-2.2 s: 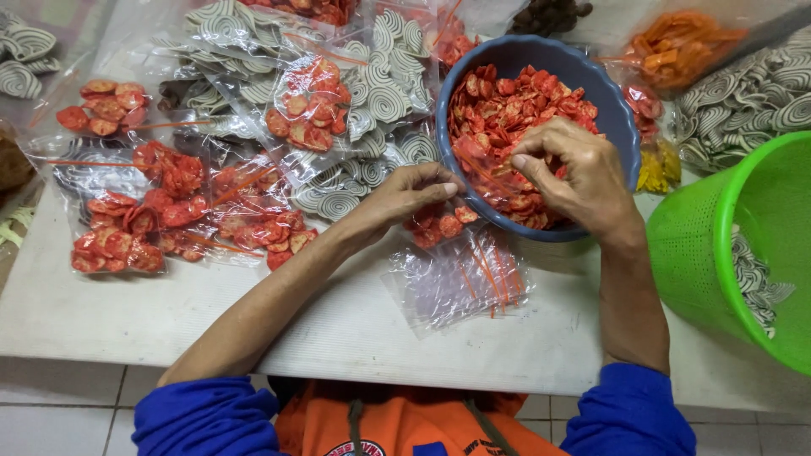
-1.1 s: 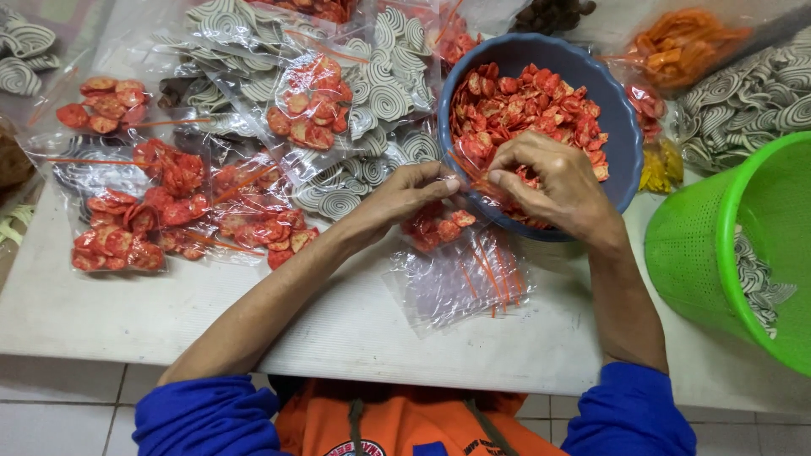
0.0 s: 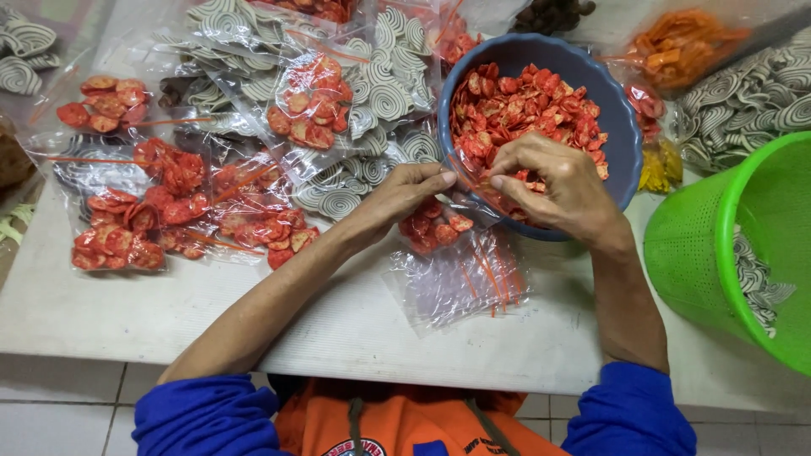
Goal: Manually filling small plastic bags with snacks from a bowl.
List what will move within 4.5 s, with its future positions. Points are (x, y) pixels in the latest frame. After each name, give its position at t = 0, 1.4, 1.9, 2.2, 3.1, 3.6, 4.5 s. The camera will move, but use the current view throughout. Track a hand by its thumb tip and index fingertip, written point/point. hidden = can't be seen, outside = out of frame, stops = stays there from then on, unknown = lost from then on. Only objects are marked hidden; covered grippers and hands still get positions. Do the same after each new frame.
right hand: (495, 178)/(494, 178) (514, 157)/(505, 153) (506, 174)/(504, 168) (506, 150)/(500, 135) (510, 157)/(507, 157) (517, 153)/(511, 149) (524, 150)/(523, 143)

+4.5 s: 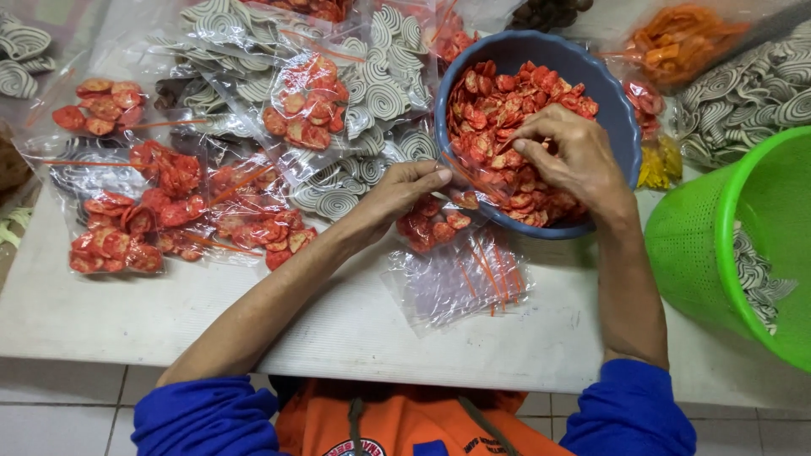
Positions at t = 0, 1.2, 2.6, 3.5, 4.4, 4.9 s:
right hand: (522, 147)/(521, 140) (488, 178)/(485, 178) (467, 199)/(458, 194) (500, 159)/(501, 157) (521, 156)/(519, 146) (534, 151)/(533, 143)

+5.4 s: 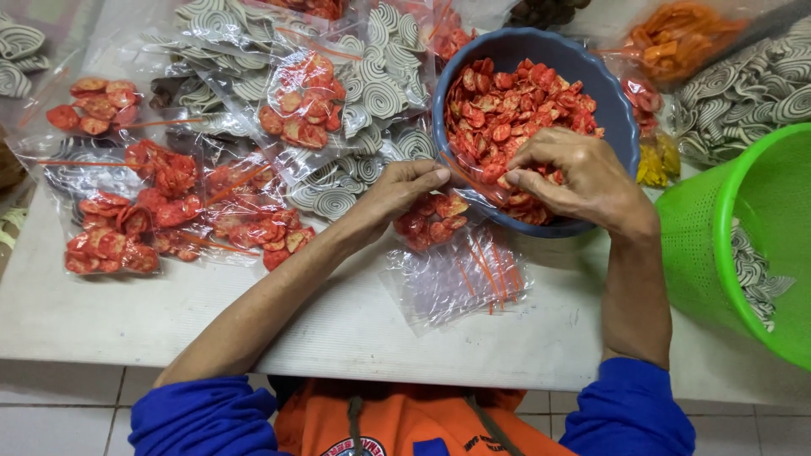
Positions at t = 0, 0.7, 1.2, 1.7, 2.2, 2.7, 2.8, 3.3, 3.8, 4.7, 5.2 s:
right hand: (516, 176)/(514, 173) (527, 173)/(522, 167) (501, 154)/(502, 160) (509, 159)/(504, 155) (509, 160)/(503, 156) (497, 185)/(489, 185) (497, 191)/(494, 190) (484, 193)/(479, 188) (481, 198)/(474, 189) (483, 195)/(480, 191) (488, 192)/(485, 194)

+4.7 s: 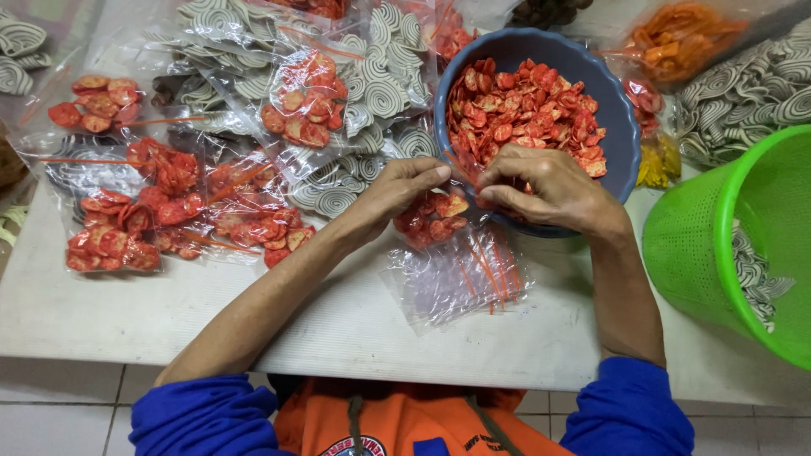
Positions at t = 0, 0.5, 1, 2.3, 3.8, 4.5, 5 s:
round red chip: (484, 200) (485, 202) (473, 204) stops
round red chip: hidden hidden hidden hidden hidden (499, 148) (487, 160)
left hand: (452, 171)/(469, 176) (453, 166)/(471, 175) (457, 175)/(468, 184) (454, 172)/(462, 186) (437, 159)/(454, 173) (436, 160)/(454, 174) (447, 167)/(454, 179)
right hand: (484, 193)/(481, 190) (489, 191)/(486, 192) (484, 197)/(484, 195) (504, 170)/(491, 169) (496, 165)/(493, 146) (501, 156)/(494, 138) (501, 160)/(492, 143)

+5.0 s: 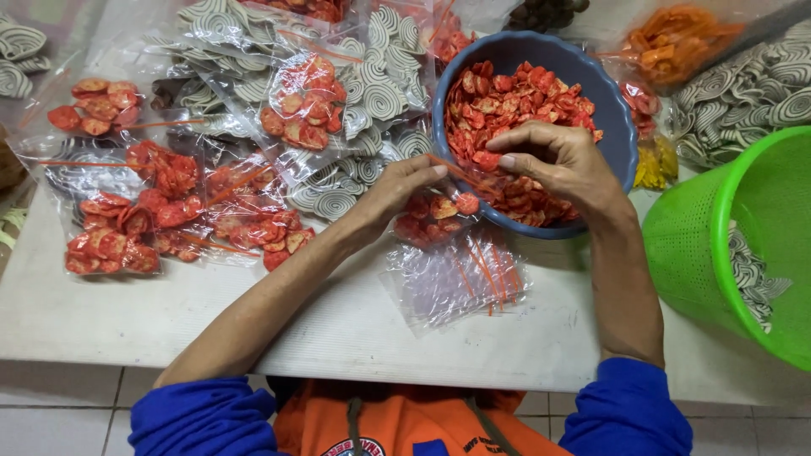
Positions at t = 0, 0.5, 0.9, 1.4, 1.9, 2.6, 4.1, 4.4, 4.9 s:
round red chip: (487, 160) (478, 170) (465, 175) (463, 178) hidden hidden hidden hidden hidden
left hand: (447, 167)/(454, 179) (454, 187)/(463, 173) (456, 182)/(463, 176) (456, 190)/(461, 178) (457, 192)/(461, 180) (453, 175)/(459, 170) (450, 173)/(459, 169) stops
right hand: (500, 160)/(491, 143) (488, 175)/(480, 158) (478, 176)/(471, 157) (475, 173)/(464, 160) (465, 181)/(455, 174) (468, 182)/(451, 156) (476, 168)/(460, 144) (474, 173)/(454, 150) (482, 167)/(467, 141)

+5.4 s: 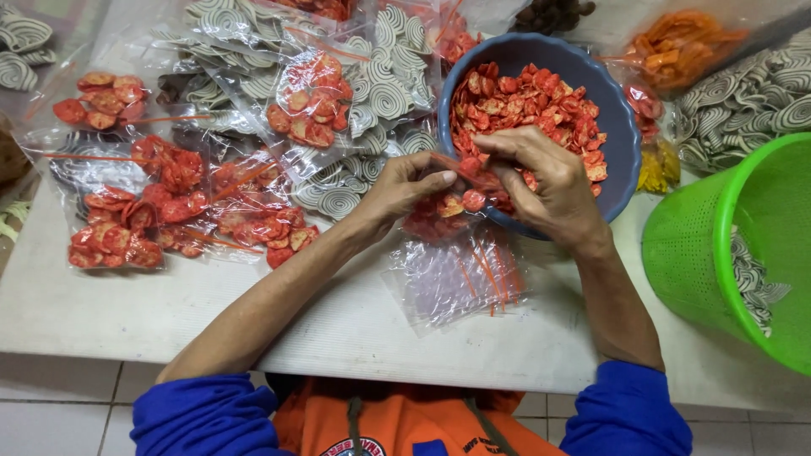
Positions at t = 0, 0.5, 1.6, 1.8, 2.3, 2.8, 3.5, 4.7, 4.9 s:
clear zip bag of red chips: (447, 203) (446, 203) (441, 205) (439, 207) stops
left hand: (455, 177)/(462, 170) (455, 172)/(463, 166) (454, 173)/(462, 168) (457, 169)/(464, 166) (449, 160)/(467, 160) (449, 159)/(465, 158) (461, 204)/(467, 181) (458, 179)/(463, 187) (427, 149)/(458, 184)
right hand: (493, 159)/(475, 137) (477, 174)/(459, 145) (468, 176)/(453, 152) (467, 176)/(449, 155) (462, 178)/(450, 140) (457, 187)/(455, 128) (464, 180)/(449, 140) (511, 144)/(499, 135) (522, 141)/(515, 123)

